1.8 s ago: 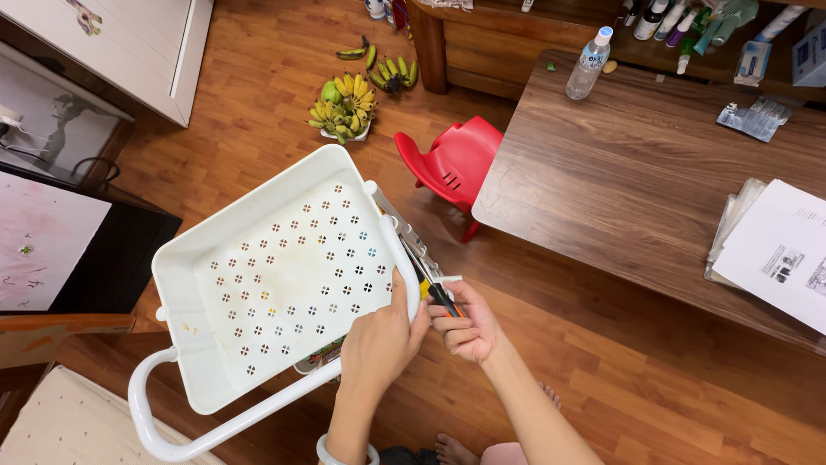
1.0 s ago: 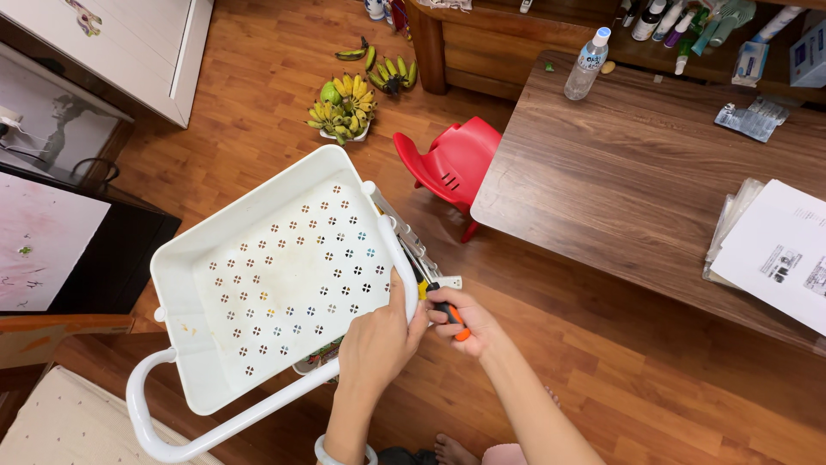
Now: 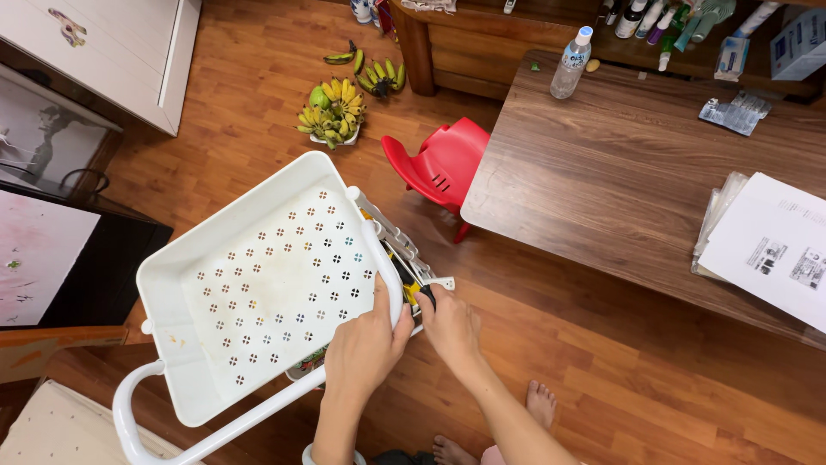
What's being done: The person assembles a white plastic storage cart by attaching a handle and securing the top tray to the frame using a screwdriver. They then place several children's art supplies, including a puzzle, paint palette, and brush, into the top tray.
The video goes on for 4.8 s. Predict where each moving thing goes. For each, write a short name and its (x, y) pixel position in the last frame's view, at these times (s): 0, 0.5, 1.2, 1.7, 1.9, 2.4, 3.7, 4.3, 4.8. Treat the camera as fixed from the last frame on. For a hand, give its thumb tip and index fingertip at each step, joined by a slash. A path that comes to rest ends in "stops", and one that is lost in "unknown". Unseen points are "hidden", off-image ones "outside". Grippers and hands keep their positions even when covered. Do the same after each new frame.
white plastic storage cart: (266, 287) (267, 286) (263, 288) (263, 295) (262, 294) (243, 300) (288, 290) stops
black and orange screwdriver: (425, 291) (422, 294) (418, 295) (417, 285) (424, 287) (478, 328) (417, 237) (391, 222) (400, 199)
left hand: (408, 310)/(377, 270) (406, 307)/(374, 267) (407, 304)/(375, 265) (409, 309)/(375, 267) (409, 309)/(375, 265) (358, 381)/(322, 331) (358, 372)/(357, 365) (254, 388)/(242, 370) (254, 387)/(222, 368)
right hand: (421, 297)/(428, 303) (413, 292)/(417, 299) (426, 283)/(417, 304) (419, 288)/(420, 306) (428, 278)/(427, 294) (483, 316)/(475, 336) (416, 222)/(413, 236) (388, 227)/(396, 245) (400, 203)/(411, 227)

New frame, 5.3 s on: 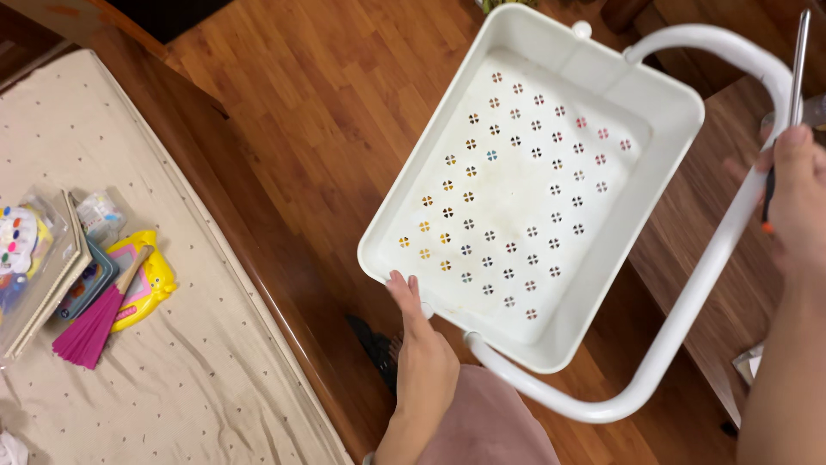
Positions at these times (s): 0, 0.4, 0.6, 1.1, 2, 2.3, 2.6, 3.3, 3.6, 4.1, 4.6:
white plastic storage cart: (529, 187) (521, 187) (522, 184) (536, 195) (515, 187) (465, 138) (411, 131) (395, 117) (393, 85) (352, 69) (371, 51)
black and orange screwdriver: (790, 136) (773, 130) (773, 134) (786, 125) (705, 81) (654, 48) (554, 179) (515, 153) (520, 78) (472, 27) (491, 18)
left hand: (428, 336)/(387, 280) (416, 361)/(390, 333) (449, 366)/(437, 343) (408, 259)/(381, 227) (394, 196)/(390, 205) (377, 205)/(376, 206) (385, 223)/(355, 220) (370, 211)/(329, 187) (375, 189)/(356, 191) (370, 169)/(357, 180) (366, 159)/(355, 159)
right hand: (799, 126)/(759, 166) (784, 112)/(748, 147) (788, 114)/(747, 138) (800, 118)/(760, 156) (711, 92)/(709, 126) (666, 64)/(647, 94) (516, 200)/(545, 207) (506, 177)/(516, 162) (523, 106)/(525, 87) (480, 41)/(481, 22) (486, 58)/(493, 34)

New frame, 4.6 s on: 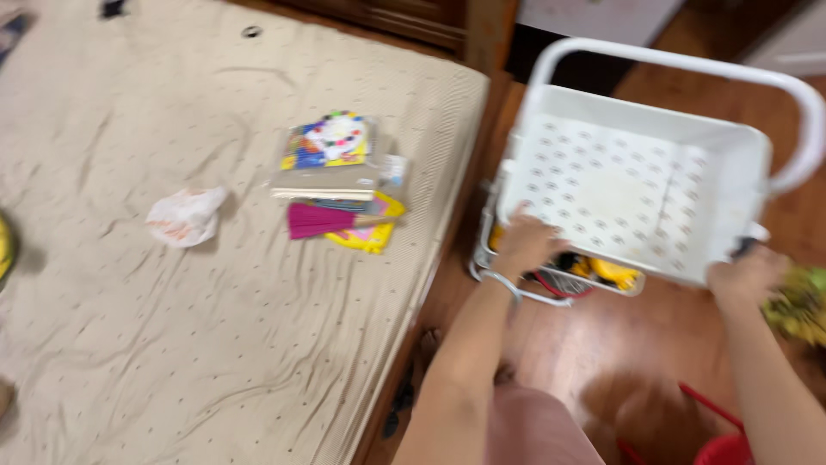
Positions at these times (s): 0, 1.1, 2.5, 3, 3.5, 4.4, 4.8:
white plastic storage cart: (632, 187) (608, 173) stops
black and orange screwdriver: (745, 247) (286, 217) hidden hidden (309, 251) stops
colorful art pack in clear sleeve: (325, 152) (325, 152) (402, 109) (614, 166) (602, 164) (633, 165) (633, 165)
tan spiral notebooks: (328, 178) (328, 178) (328, 178) (328, 178) (328, 178) (366, 139) (351, 139)
left hand: (570, 243)/(558, 236) (307, 223)/(287, 224) (290, 90)/(291, 94) (539, 150)/(542, 138) (527, 169)/(527, 164) (390, 161)/(390, 166) (352, 170)/(355, 172)
right hand: (719, 268)/(742, 258) (432, 197)/(439, 198) (530, 146)/(526, 145) (710, 218)/(712, 214) (678, 207)/(683, 206) (595, 227)/(613, 225) (553, 212)/(569, 208)

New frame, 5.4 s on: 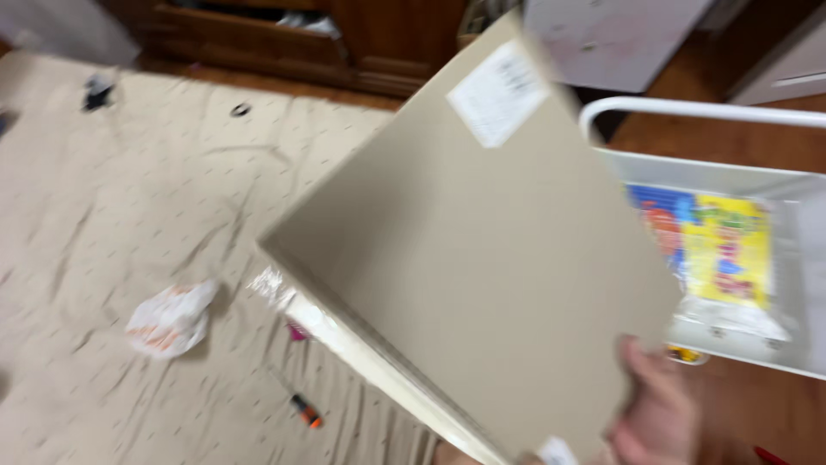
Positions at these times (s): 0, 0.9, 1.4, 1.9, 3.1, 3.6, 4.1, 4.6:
tan spiral notebooks: (478, 265) (647, 257) (664, 257) (722, 270) stops
yellow magnetic drawing board: (381, 309) (381, 309) (381, 309) (381, 309) (327, 364) (452, 302) (662, 287) (651, 281)
magenta folding fan: (356, 299) (356, 299) (356, 299) (356, 299) (326, 342) (538, 237) (715, 244) (655, 226)
left hand: (462, 379)/(454, 340) (578, 292)/(572, 251) (615, 326)/(614, 258) (510, 314)/(506, 296) (328, 390)/(313, 393) (427, 357)/(396, 318) (609, 274)/(580, 240) (686, 389)/(660, 287)
right hand: (638, 340)/(643, 328) (761, 252)/(806, 223) (694, 276)/(743, 245) (664, 327)/(723, 306) (385, 355)/(391, 351) (562, 368)/(556, 351) (728, 360)/(728, 344) (717, 343)/(717, 319)

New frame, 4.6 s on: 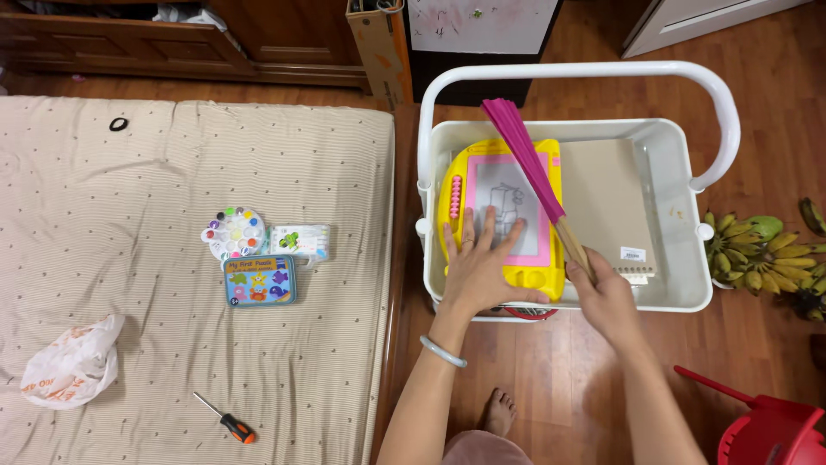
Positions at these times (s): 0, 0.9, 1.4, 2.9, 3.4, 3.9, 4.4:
yellow magnetic drawing board: (501, 217) (518, 173) stops
magenta folding fan: (536, 174) (538, 260) (520, 248) stops
white paint palette: (235, 234) (235, 234) (235, 234) (281, 204) (257, 195) (324, 211) (575, 215)
clear marker case: (299, 242) (299, 242) (299, 242) (329, 228) (324, 213) (458, 211) (670, 165)
small teal picture packet: hidden hidden hidden (294, 244) (349, 248) (427, 255) (549, 265)
left hand: (545, 306)/(520, 223) (535, 260)/(525, 238) (385, 285)/(370, 273) (287, 222)/(255, 223) (243, 205)/(241, 203) (303, 229)/(293, 220) (546, 212)/(537, 194)
right hand: (571, 263)/(572, 244) (620, 276)/(602, 249) (467, 293)/(468, 271) (355, 247)/(360, 249) (350, 237)/(359, 242) (502, 252)/(501, 240) (658, 198)/(658, 193)

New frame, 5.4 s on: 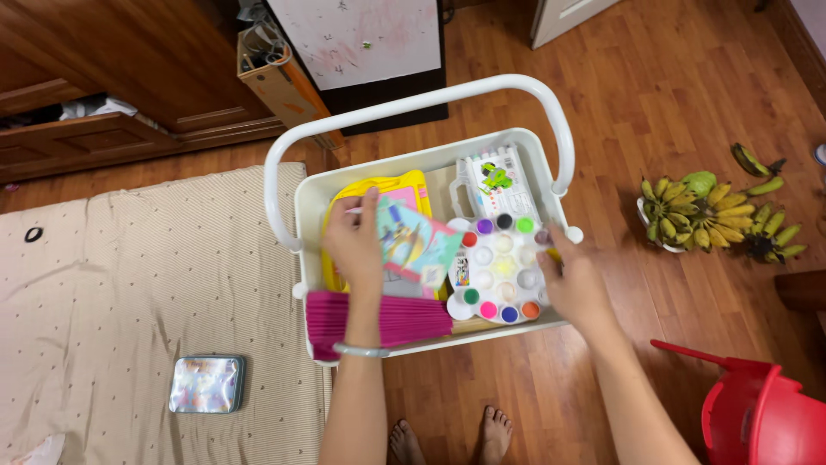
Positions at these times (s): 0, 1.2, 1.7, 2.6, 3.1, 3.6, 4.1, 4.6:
white plastic storage cart: (436, 248) (436, 248) (436, 248) (436, 248) (436, 248) (436, 248) (484, 216) (469, 204)
white paint palette: (503, 267) (541, 249) stops
small teal picture packet: (416, 242) (530, 171) stops
blue puzzle tin: (206, 384) (206, 384) (206, 384) (233, 381) (378, 294) (405, 234) stops
left hand: (373, 193)/(366, 204) (243, 413)/(240, 397) (216, 445)/(217, 440) (242, 411)/(249, 404) (350, 356)/(312, 314) (409, 310)/(382, 279) (366, 310)/(333, 293) (382, 302)/(345, 284)
right hand: (541, 254)/(549, 224) (514, 292)/(528, 277) (266, 374)/(278, 369) (270, 403)/(281, 400) (439, 356)/(447, 327) (458, 247)/(465, 231) (630, 255)/(644, 236) (606, 240)/(595, 244)

